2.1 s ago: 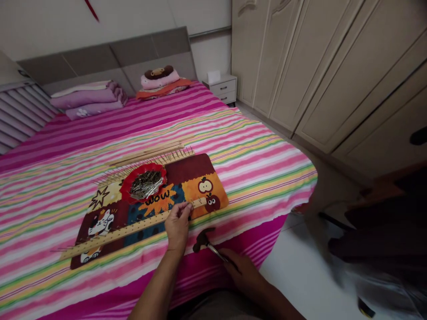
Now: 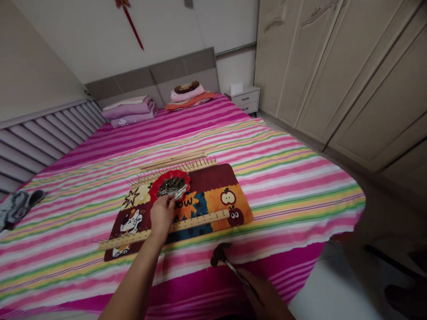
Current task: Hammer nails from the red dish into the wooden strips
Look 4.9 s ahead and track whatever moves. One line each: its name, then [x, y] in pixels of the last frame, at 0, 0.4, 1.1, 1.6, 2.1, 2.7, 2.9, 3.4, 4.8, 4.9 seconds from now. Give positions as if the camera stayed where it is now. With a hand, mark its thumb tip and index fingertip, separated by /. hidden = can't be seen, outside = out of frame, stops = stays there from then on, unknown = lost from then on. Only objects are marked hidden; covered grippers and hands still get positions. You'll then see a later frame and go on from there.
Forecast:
claw hammer: [232, 268] [230, 265] [231, 266] [233, 267] [233, 267] [239, 252] [230, 224] [232, 244] [233, 265] [232, 264]
metal nail: hidden hidden [181, 205] [207, 219] [207, 217] [210, 218] [210, 217] hidden hidden hidden
metal nail: hidden hidden hidden hidden hidden hidden hidden hidden [168, 192] [173, 200]
left hand: [174, 199]/[176, 197] [175, 198]/[176, 197] [182, 205]/[177, 203] [209, 218]/[205, 217] [208, 216]/[206, 215] [210, 218]/[210, 218] [209, 218]/[210, 217] [209, 219]/[210, 218] [169, 193]/[168, 188] [173, 201]/[174, 196]
right hand: [242, 283]/[232, 268] [242, 279]/[229, 265] [243, 283]/[231, 265] [244, 284]/[231, 266] [244, 286]/[231, 266] [255, 272]/[241, 250] [245, 245]/[233, 223] [250, 264]/[235, 244] [244, 281]/[232, 265] [244, 281]/[231, 265]

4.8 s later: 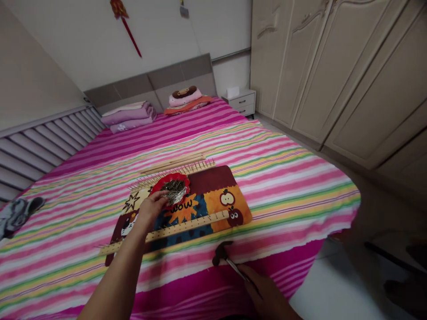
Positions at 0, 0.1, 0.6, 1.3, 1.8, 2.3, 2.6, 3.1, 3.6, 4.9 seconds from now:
claw hammer: [234, 266] [233, 264] [235, 267] [235, 268] [235, 268] [236, 260] [217, 226] [225, 247] [229, 264] [227, 265]
metal nail: [168, 195] [173, 202] [199, 224] [200, 219] [201, 219] [203, 220] hidden hidden hidden hidden
left hand: [169, 195]/[168, 191] [174, 203]/[174, 198] [200, 226]/[197, 222] [200, 219]/[198, 217] [202, 219]/[200, 218] [203, 220]/[205, 220] [203, 222]/[207, 221] [204, 225]/[207, 221] [162, 201]/[167, 200] [177, 233]/[181, 224]
right hand: [245, 281]/[233, 265] [245, 281]/[232, 265] [247, 283]/[233, 266] [247, 284]/[234, 266] [247, 284]/[234, 265] [251, 281]/[238, 259] [233, 246]/[220, 225] [239, 273]/[229, 248] [239, 282]/[233, 265] [238, 282]/[229, 264]

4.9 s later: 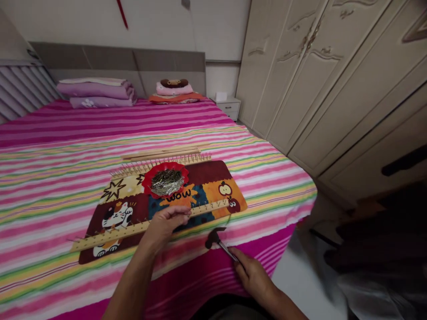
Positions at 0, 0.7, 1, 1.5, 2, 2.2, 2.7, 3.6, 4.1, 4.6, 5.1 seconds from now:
claw hammer: [225, 249] [225, 249] [226, 249] [225, 249] [233, 239] [225, 216] [227, 224] [224, 252] stops
metal nail: [190, 211] [196, 209] [197, 208] [198, 208] [201, 209] [200, 208] hidden hidden hidden hidden hidden
metal nail: hidden hidden hidden hidden hidden hidden hidden hidden hidden [161, 185] [187, 216]
left hand: [190, 216]/[189, 209] [198, 208]/[196, 208] [198, 207]/[196, 207] [198, 208]/[198, 207] [201, 210]/[203, 211] [200, 211]/[203, 211] [199, 211]/[203, 210] [160, 191]/[162, 192] [158, 189]/[159, 191] [162, 185]/[158, 181] [187, 212]/[183, 208]
right hand: [236, 262]/[227, 248] [237, 263]/[227, 247] [237, 263]/[226, 247] [237, 263]/[226, 247] [245, 256]/[235, 239] [239, 234]/[229, 216] [242, 242]/[230, 222] [235, 263]/[226, 252] stops

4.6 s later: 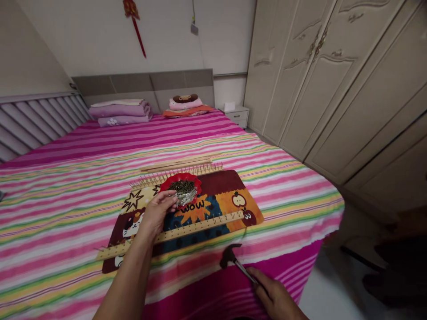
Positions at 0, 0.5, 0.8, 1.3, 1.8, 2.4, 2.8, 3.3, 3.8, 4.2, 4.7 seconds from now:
claw hammer: [241, 268] [241, 267] [242, 268] [241, 267] [242, 267] [241, 236] [227, 225] [242, 265] [241, 268] stops
metal nail: [177, 196] [202, 228] [205, 222] [206, 222] [206, 221] [208, 223] hidden hidden hidden hidden hidden
left hand: [178, 197]/[174, 192] [202, 224]/[198, 219] [206, 218]/[202, 217] [206, 222]/[204, 221] [206, 223]/[207, 219] [207, 224]/[208, 222] [206, 224]/[208, 223] [205, 226]/[206, 224] [172, 199]/[168, 203] [174, 199]/[171, 200] [172, 199]/[171, 198]
right hand: [254, 281]/[243, 267] [257, 284]/[243, 268] [257, 284]/[243, 268] [257, 285]/[244, 267] [257, 285]/[244, 268] [256, 255]/[243, 234] [243, 242]/[229, 223] [257, 282]/[244, 263] [255, 282]/[243, 269] stops

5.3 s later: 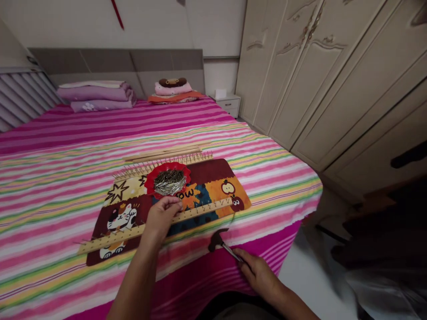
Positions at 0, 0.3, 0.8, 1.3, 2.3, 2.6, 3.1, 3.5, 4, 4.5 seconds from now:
claw hammer: [228, 249] [228, 250] [228, 250] [225, 230] [225, 250] stops
metal nail: [181, 204] [187, 212] [189, 212] [191, 213] hidden hidden hidden hidden hidden hidden
metal nail: hidden hidden hidden hidden hidden hidden hidden hidden [166, 191] [182, 215]
left hand: [184, 202]/[180, 202] [188, 212]/[186, 212] [189, 213]/[189, 212] [191, 215]/[193, 214] [165, 203]/[167, 201] [163, 192]/[164, 193] [164, 191]/[165, 193] [172, 191]/[171, 192] [166, 189]/[165, 189] [183, 215]/[182, 215]
right hand: [241, 263]/[230, 251] [241, 263]/[229, 250] [241, 263]/[229, 250] [239, 247]/[227, 229] [235, 261]/[225, 250] [237, 260]/[226, 247] [234, 261]/[225, 249] [234, 260]/[224, 248] [235, 261]/[224, 248] [237, 262]/[225, 247]

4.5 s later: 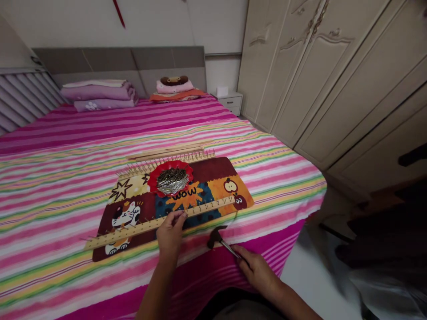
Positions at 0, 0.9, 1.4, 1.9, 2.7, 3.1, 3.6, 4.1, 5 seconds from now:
claw hammer: [227, 246] [219, 226] [211, 223] [227, 247] stops
metal nail: hidden hidden hidden hidden hidden hidden [173, 183] [167, 187] [178, 215]
left hand: [186, 213]/[185, 213] [187, 215]/[188, 214] [186, 216]/[189, 214] [166, 192]/[167, 191] [175, 186]/[176, 188] [171, 185]/[173, 187] [172, 182]/[173, 184] [166, 189]/[164, 183] [178, 217]/[177, 216]
right hand: [240, 259]/[228, 245] [232, 240]/[220, 225] [228, 237]/[214, 220] [237, 259]/[227, 247] stops

